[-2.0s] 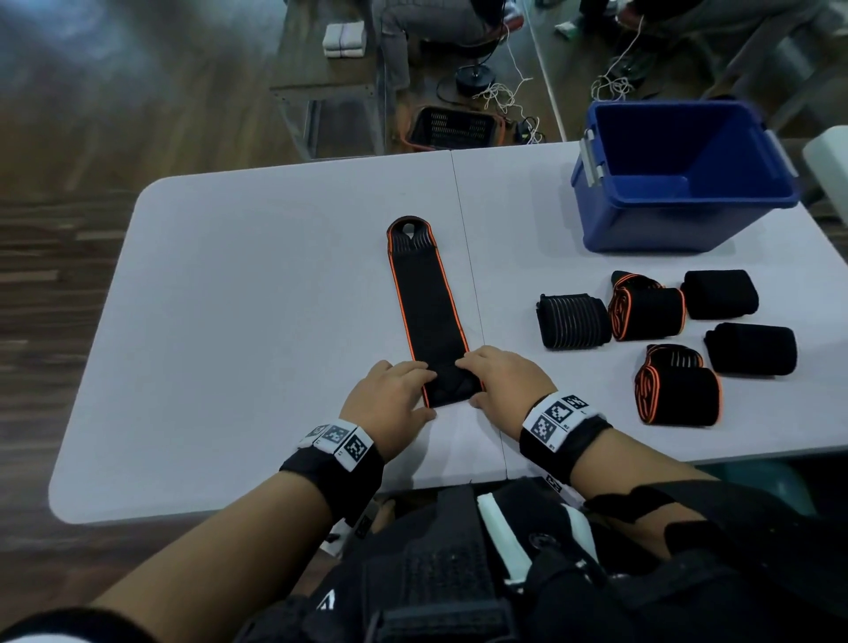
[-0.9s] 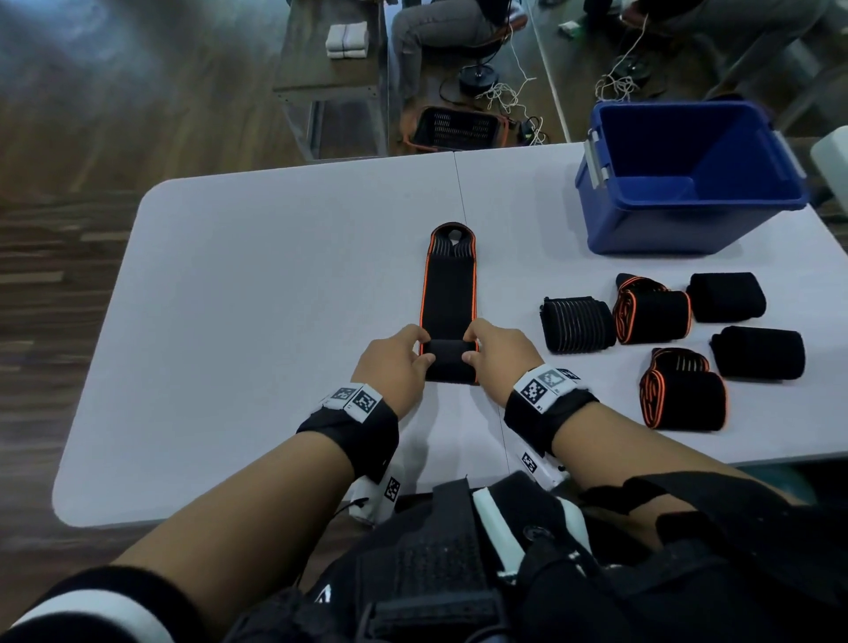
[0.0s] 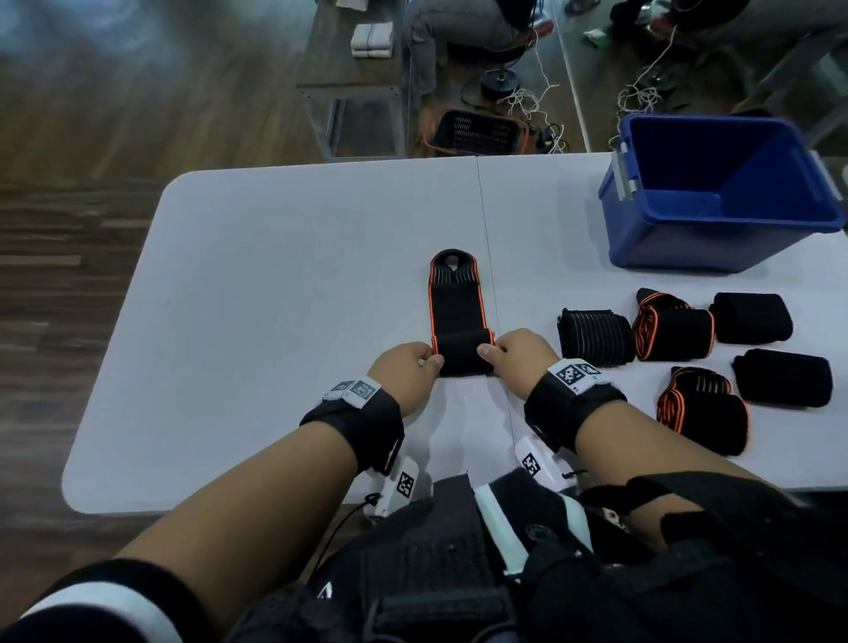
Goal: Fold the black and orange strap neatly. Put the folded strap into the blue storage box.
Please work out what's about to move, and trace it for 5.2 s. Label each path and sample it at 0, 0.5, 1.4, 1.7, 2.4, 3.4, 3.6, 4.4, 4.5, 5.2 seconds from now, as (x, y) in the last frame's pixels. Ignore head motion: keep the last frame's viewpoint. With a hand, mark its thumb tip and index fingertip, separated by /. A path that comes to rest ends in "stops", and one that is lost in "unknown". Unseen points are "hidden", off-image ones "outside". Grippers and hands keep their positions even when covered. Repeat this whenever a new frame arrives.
black and orange strap: (460, 316) (463, 323) (470, 342) (476, 358) (579, 431) (596, 407) stops
black strap with gray stripes: (783, 378) (783, 378) (783, 378) (783, 378) (783, 378) (783, 378) (783, 378) (777, 383) (780, 385) outside
blue storage box: (718, 191) (718, 191) (718, 191) (718, 191) (718, 191) (718, 191) (718, 191) (713, 191) (705, 189) (624, 199)
left hand: (437, 354)/(431, 374) (442, 358)/(439, 332) (447, 348)/(433, 335) (453, 358)/(451, 340) (560, 429)/(544, 416) (595, 267)/(579, 272) (622, 232)/(600, 220) (659, 203)/(652, 194) (653, 202)/(645, 196) (576, 233)/(567, 221)
right hand: (481, 344)/(500, 370) (484, 350)/(494, 336) (489, 341)/(505, 330) (495, 353)/(505, 347) (611, 444)/(622, 442) outside/(837, 368) outside/(833, 335) (773, 386)/(775, 360) (771, 386)/(777, 361) outside/(843, 187)

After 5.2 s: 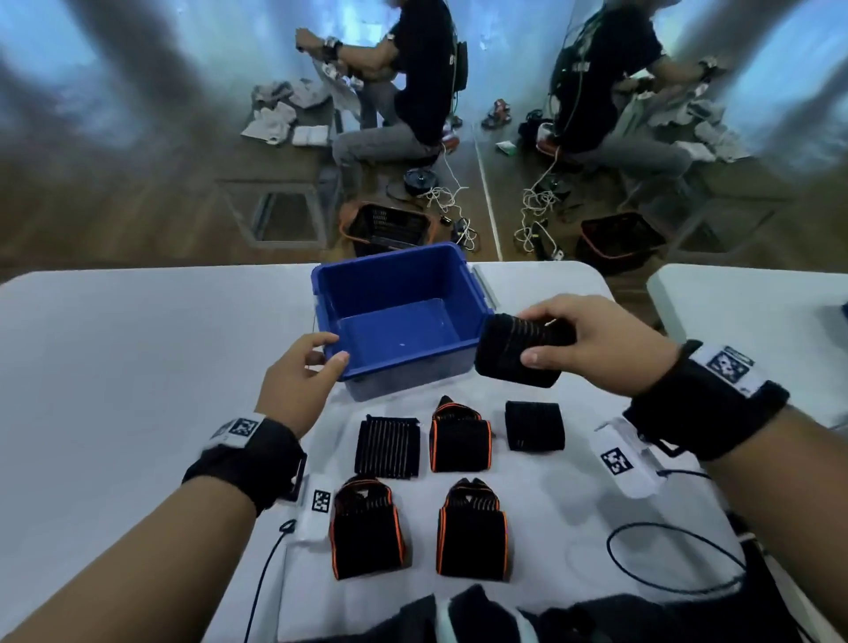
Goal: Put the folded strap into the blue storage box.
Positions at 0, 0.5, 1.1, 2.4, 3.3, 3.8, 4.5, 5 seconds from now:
black strap with gray stripes: (522, 350) (384, 341) (368, 357) stops
black strap with gray stripes: (534, 426) (534, 426) (534, 426) (533, 429) (539, 402) (383, 298) (363, 335) (359, 332)
left hand: (343, 353)/(339, 340) (342, 354)/(328, 328) stops
right hand: (525, 361)/(514, 330) (383, 339)/(380, 326) (366, 356)/(373, 348) (544, 432)/(530, 406) (550, 407)/(549, 390) (390, 299)/(383, 282) (370, 336)/(374, 322) (364, 326)/(364, 300)

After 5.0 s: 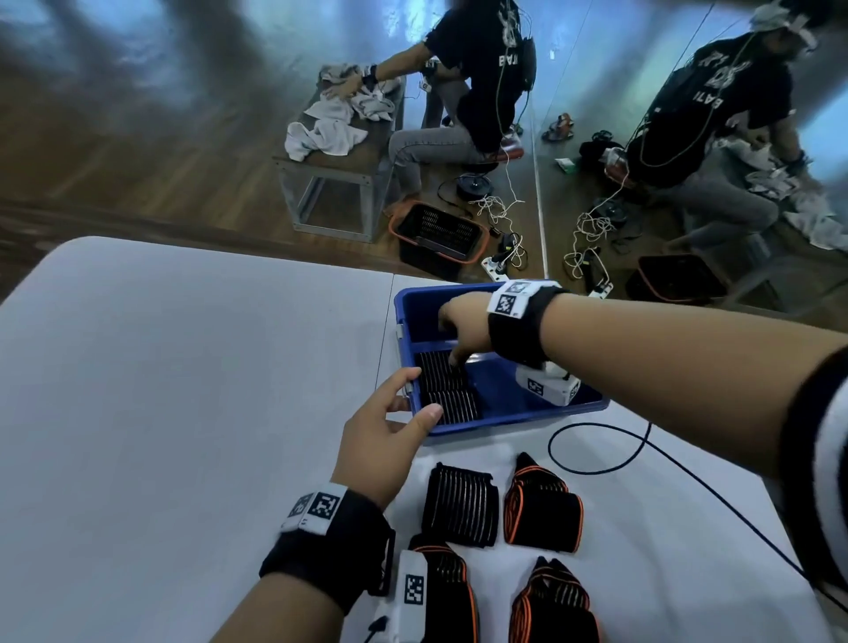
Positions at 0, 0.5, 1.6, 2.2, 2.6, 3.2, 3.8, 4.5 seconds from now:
black and orange strap: (542, 506) (542, 506) (542, 506) (542, 506) (542, 506) (542, 506) (538, 506) (559, 504)
black strap with gray stripes: (461, 504) (460, 506) (536, 396) (511, 390) (507, 401) stops
right hand: (450, 366)/(448, 332) (482, 524)/(467, 487) (549, 408)/(537, 387) (513, 383)/(505, 370) (506, 400)/(487, 389) (502, 366)/(484, 345) (566, 535)/(535, 472) (588, 519)/(552, 481)

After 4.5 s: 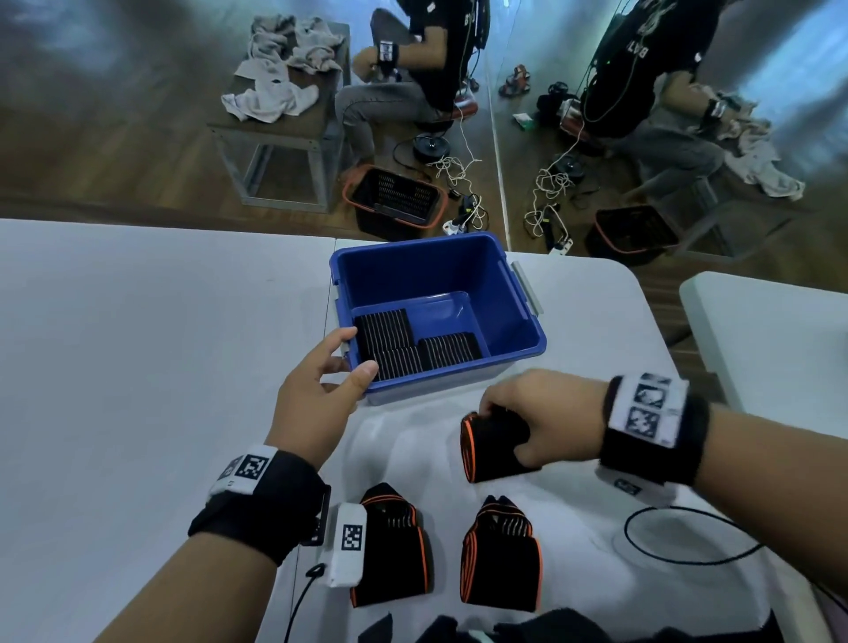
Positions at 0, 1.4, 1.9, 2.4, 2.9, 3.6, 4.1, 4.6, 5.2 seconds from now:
black and orange strap: (497, 445) (431, 319) (433, 309) stops
black and orange strap: (501, 557) (501, 557) (501, 557) (490, 557) (481, 551) (461, 318) (453, 337) stops
blue storage box: (436, 314) (428, 306) (427, 307) (438, 313) (439, 316) (435, 311) (421, 302) (415, 302) (432, 307)
left hand: (369, 360)/(355, 326) (368, 358)/(354, 319) (368, 355)/(344, 314) stops
right hand: (522, 456)/(490, 426) (445, 330)/(431, 305) (476, 339)/(478, 309) (505, 593)/(483, 516) (501, 565)/(487, 526) (485, 323)/(458, 290) (469, 339)/(440, 314) (463, 350)/(431, 305) (417, 475)/(405, 430)

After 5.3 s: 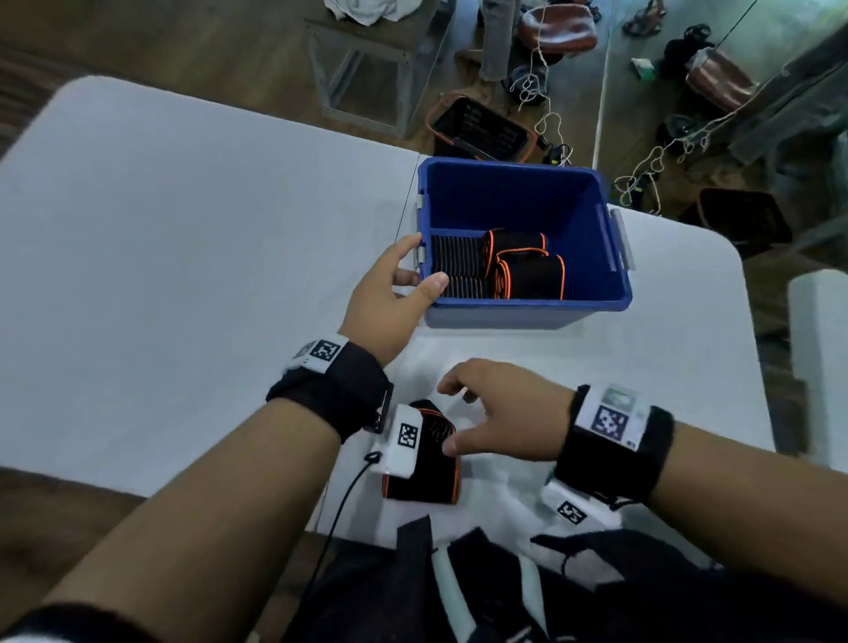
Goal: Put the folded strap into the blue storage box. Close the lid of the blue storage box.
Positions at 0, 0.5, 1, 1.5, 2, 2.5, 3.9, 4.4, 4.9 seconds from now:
black and orange strap: (429, 461) (425, 456) (517, 347) (465, 243) (465, 256) (465, 256) (528, 339) (528, 339) hidden
blue storage box: (522, 243) (526, 251) (524, 245) (520, 245) (514, 237) (512, 233) (583, 344) (582, 350) hidden
left hand: (442, 272)/(421, 233) (441, 270)/(420, 234) (441, 270)/(420, 231) (441, 271)/(422, 231) (440, 270)/(422, 230) (439, 271)/(421, 229) (493, 340)/(488, 313) (488, 315)/(507, 275) unknown
right hand: (442, 447)/(440, 391) (426, 481)/(426, 440) (527, 378)/(517, 324) (470, 253)/(453, 214) (467, 258)/(453, 231) (467, 261)/(450, 230) (704, 426)/(694, 371) (732, 426)/(767, 395) unknown

